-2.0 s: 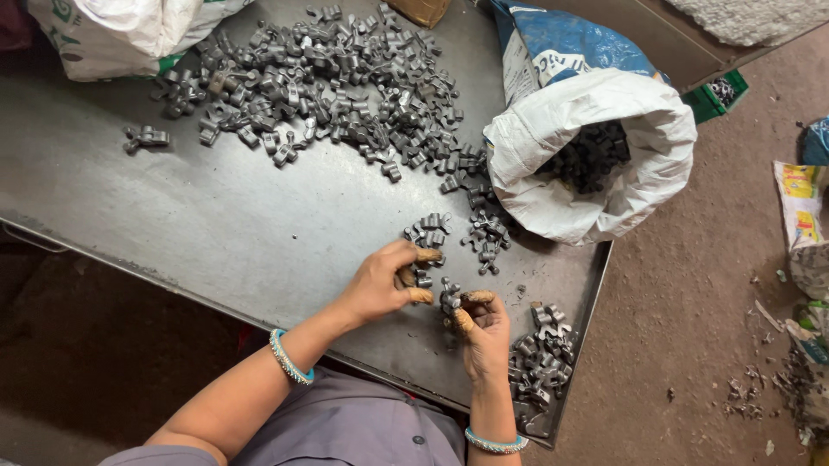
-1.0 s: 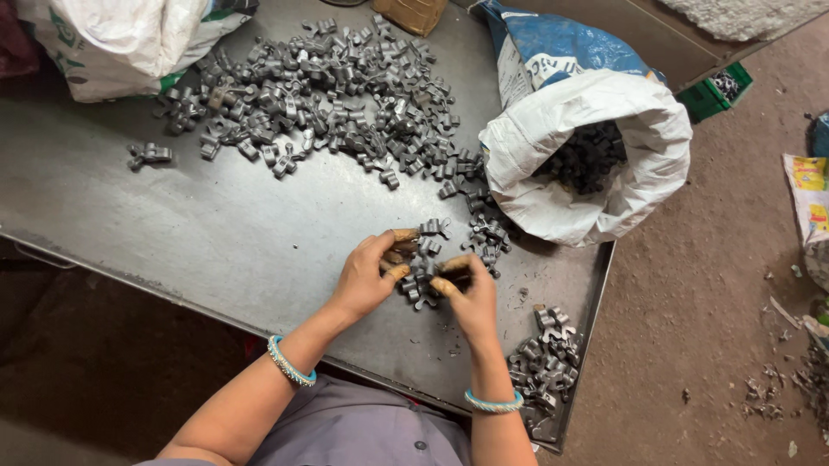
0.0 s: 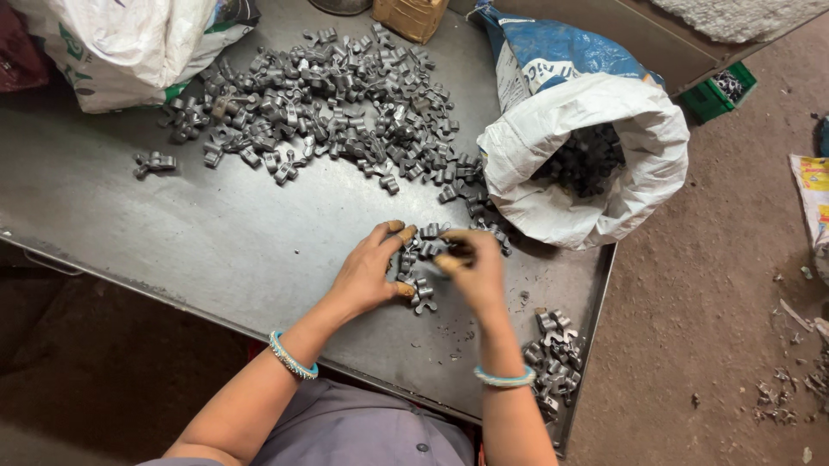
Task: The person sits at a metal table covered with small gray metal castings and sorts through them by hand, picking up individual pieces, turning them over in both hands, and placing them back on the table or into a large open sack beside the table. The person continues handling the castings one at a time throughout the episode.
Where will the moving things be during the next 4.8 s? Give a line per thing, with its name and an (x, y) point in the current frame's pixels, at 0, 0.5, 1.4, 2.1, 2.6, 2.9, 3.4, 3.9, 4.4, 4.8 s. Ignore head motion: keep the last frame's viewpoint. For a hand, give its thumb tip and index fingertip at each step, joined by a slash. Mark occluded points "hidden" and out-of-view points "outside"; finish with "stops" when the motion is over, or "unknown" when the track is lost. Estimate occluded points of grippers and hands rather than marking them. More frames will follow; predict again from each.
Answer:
gray forked metal casting: (451, 251) (449, 282) hidden hidden hidden hidden hidden hidden hidden hidden
gray forked metal casting: (434, 232) (434, 232) (432, 237) (440, 281) hidden hidden hidden hidden hidden hidden
handful of gray metal castings: hidden hidden hidden hidden (429, 284) (444, 305) (467, 294) (503, 276) hidden hidden
handful of gray metal castings: hidden hidden hidden hidden hidden hidden hidden (431, 293) (436, 289) (447, 307)
left hand: (410, 290)/(412, 229) (411, 291)/(409, 252) (412, 294)/(408, 251) (430, 284)/(426, 270) (401, 317)/(404, 244) (410, 308)/(411, 253) (450, 307)/(442, 286) (426, 292)/(415, 283) (414, 281)/(421, 253) (436, 306)/(440, 273)
right hand: (438, 266)/(449, 242) (449, 285)/(466, 273) (445, 253)/(443, 231) (461, 279)/(461, 268) (428, 294)/(437, 273) (448, 301)/(450, 291) (491, 301)/(495, 282) (489, 283)/(497, 269) (439, 303)/(454, 283) (461, 308)/(470, 284)

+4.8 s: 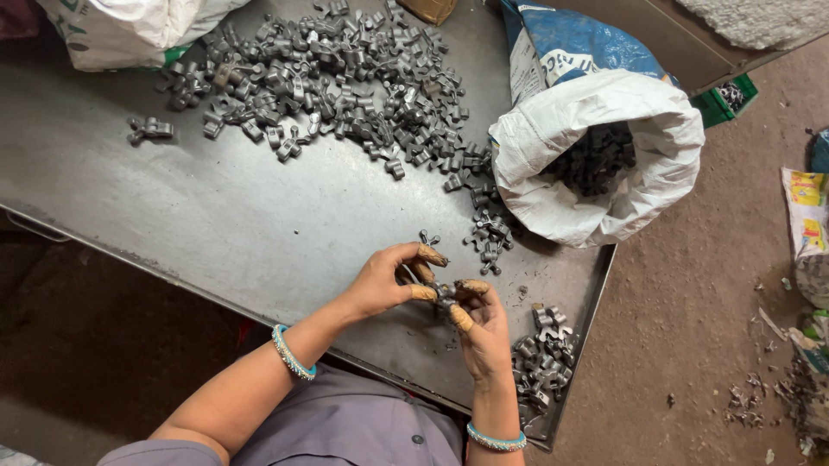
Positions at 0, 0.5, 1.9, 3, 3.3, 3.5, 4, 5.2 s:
heap of gray metal castings: (266, 96) (266, 96) (266, 96) (365, 215) (416, 250) (423, 248) (430, 234) (414, 222)
gray forked metal casting: hidden hidden hidden hidden hidden (425, 293) (457, 309) hidden
left hand: (434, 296)/(440, 262) (408, 260)/(404, 231) (177, 148)/(125, 63) (336, 251)/(320, 174) (376, 266)/(380, 192) (373, 249)/(379, 186) (423, 278)/(426, 235) (408, 249)/(407, 229)
right hand: (459, 300)/(469, 275) (436, 264)/(463, 239) (339, 147)/(350, 128) (345, 207)/(350, 162) (422, 245)/(445, 220) (421, 292)/(473, 258) (448, 320)/(478, 296) (439, 286)/(463, 262)

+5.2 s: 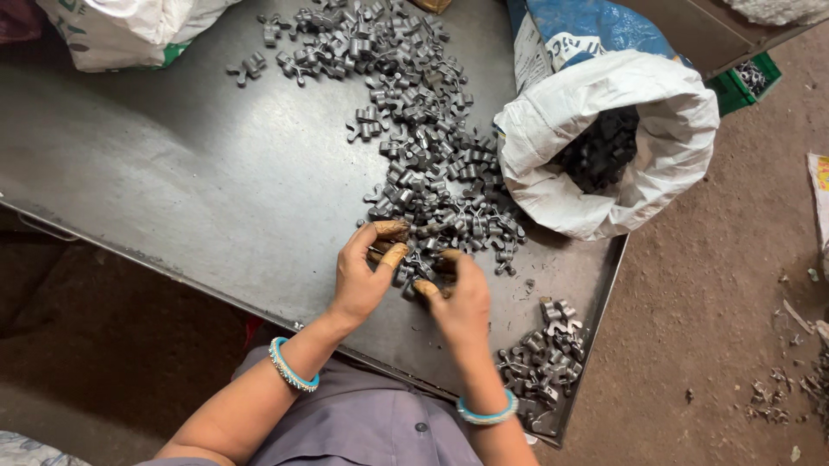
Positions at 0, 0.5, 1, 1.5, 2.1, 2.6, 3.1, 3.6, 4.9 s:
handful of gray metal castings: (422, 265) (446, 293) (527, 242) hidden hidden hidden hidden hidden hidden
handful of gray metal castings: hidden hidden hidden (457, 262) (469, 300) hidden hidden hidden hidden
handful of gray metal castings: hidden hidden hidden hidden hidden (464, 262) (472, 285) (477, 274) (489, 240)
gray forked metal casting: hidden hidden hidden hidden hidden hidden (382, 237) (356, 237) (331, 22)
left hand: (401, 248)/(400, 227) (428, 285)/(434, 259) (419, 272)/(412, 259) (411, 253)/(420, 238) (424, 274)/(420, 259) (434, 236)/(430, 227) (389, 241)/(380, 236) (368, 244)/(360, 237) (365, 32)/outside
right hand: (436, 283)/(460, 259) (452, 292)/(455, 277) (503, 259)/(510, 245) (443, 277)/(466, 250) (477, 272)/(467, 277) (460, 271)/(491, 253) (481, 288)/(481, 266) (493, 283)/(501, 265) (472, 243)/(484, 236)

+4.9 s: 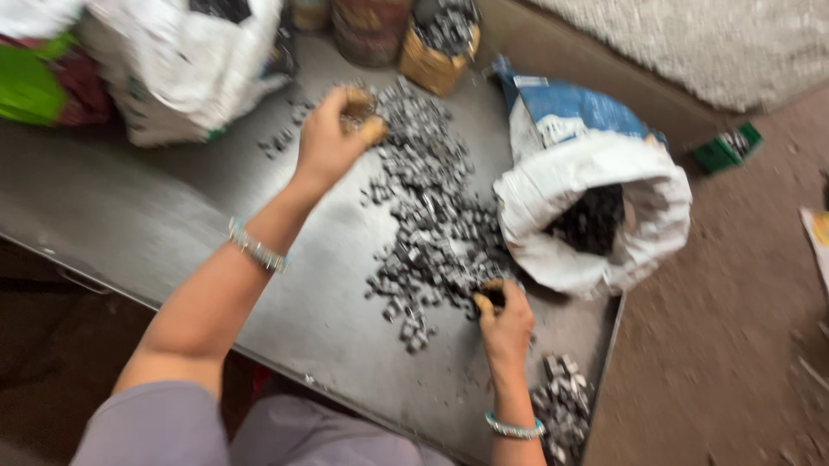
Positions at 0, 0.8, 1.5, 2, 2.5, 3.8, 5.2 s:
handful of gray metal castings: hidden hidden (479, 325) (482, 367) (534, 315) hidden hidden
handful of gray metal castings: hidden hidden hidden hidden (430, 346) (474, 379) hidden
left hand: (384, 121)/(369, 95) (453, 356)/(455, 334) (417, 364)/(420, 310) (424, 363)/(426, 319) (425, 368)/(427, 328) (443, 377)/(433, 357) (429, 364)/(427, 337)
right hand: (476, 299)/(487, 292) (484, 374)/(480, 354) (467, 340)/(492, 310) (477, 367)/(491, 353) (507, 342)/(511, 330) (475, 361)/(481, 346) (516, 345)/(534, 317)

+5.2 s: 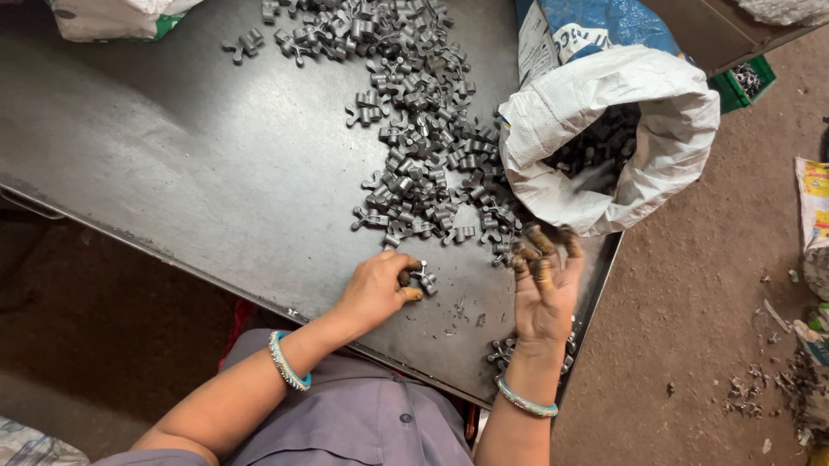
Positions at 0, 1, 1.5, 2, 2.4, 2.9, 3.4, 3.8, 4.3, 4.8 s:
gray forked metal casting: (422, 278) (445, 288) hidden hidden hidden hidden hidden hidden hidden hidden
handful of gray metal castings: hidden hidden (454, 221) (457, 277) (460, 280) (476, 289) (621, 400) (628, 414) hidden hidden
handful of gray metal castings: hidden hidden hidden hidden hidden hidden hidden hidden (466, 247) (468, 285)
left hand: (416, 293)/(414, 266) (419, 278)/(420, 253) (389, 251)/(380, 207) (400, 268)/(391, 241) (408, 273)/(404, 233) (404, 272)/(403, 236) (411, 284)/(426, 230) (400, 271)/(423, 230) stops
right hand: (506, 275)/(527, 247) (454, 280)/(456, 265) (448, 235)/(466, 217) (459, 276)/(472, 258) (459, 296)/(486, 277) (482, 304)/(506, 291) (594, 401)/(612, 389) (597, 388)/(620, 386) (461, 265)/(473, 245) (478, 293)/(483, 277)

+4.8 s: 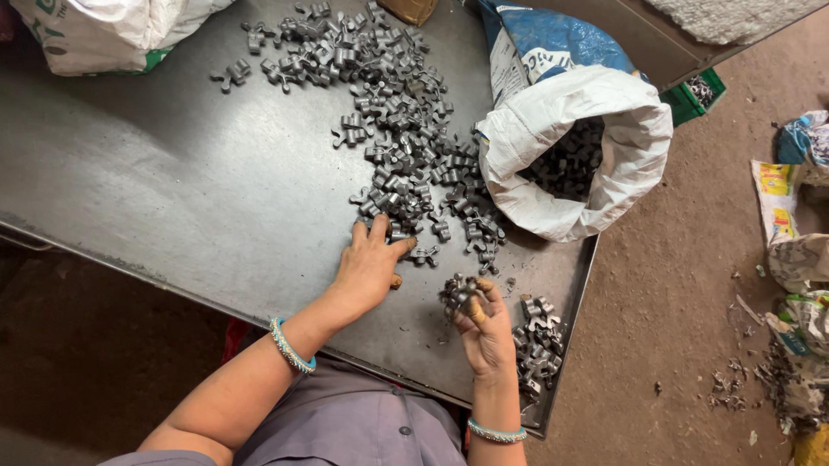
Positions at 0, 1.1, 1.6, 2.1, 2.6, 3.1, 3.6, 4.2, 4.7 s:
handful of gray metal castings: hidden (423, 258) (464, 288) (511, 264) (642, 419) hidden hidden hidden hidden
gray forked metal casting: hidden hidden hidden hidden hidden (428, 280) (428, 280) (428, 280) (448, 290)
left hand: (393, 282)/(414, 242) (391, 280)/(404, 232) (394, 285)/(405, 235) (395, 284)/(405, 234) (409, 298)/(413, 257) (408, 254)/(393, 205) (400, 239)/(399, 198) (396, 273)/(402, 242) (404, 283)/(404, 259)
right hand: (469, 300)/(472, 285) (438, 272)/(441, 247) (476, 281)/(478, 264) (521, 260)/(521, 260) (650, 397)/(659, 414) (527, 302)/(545, 295) (450, 266)/(467, 250) (467, 285)/(484, 254) (461, 294)/(468, 274)

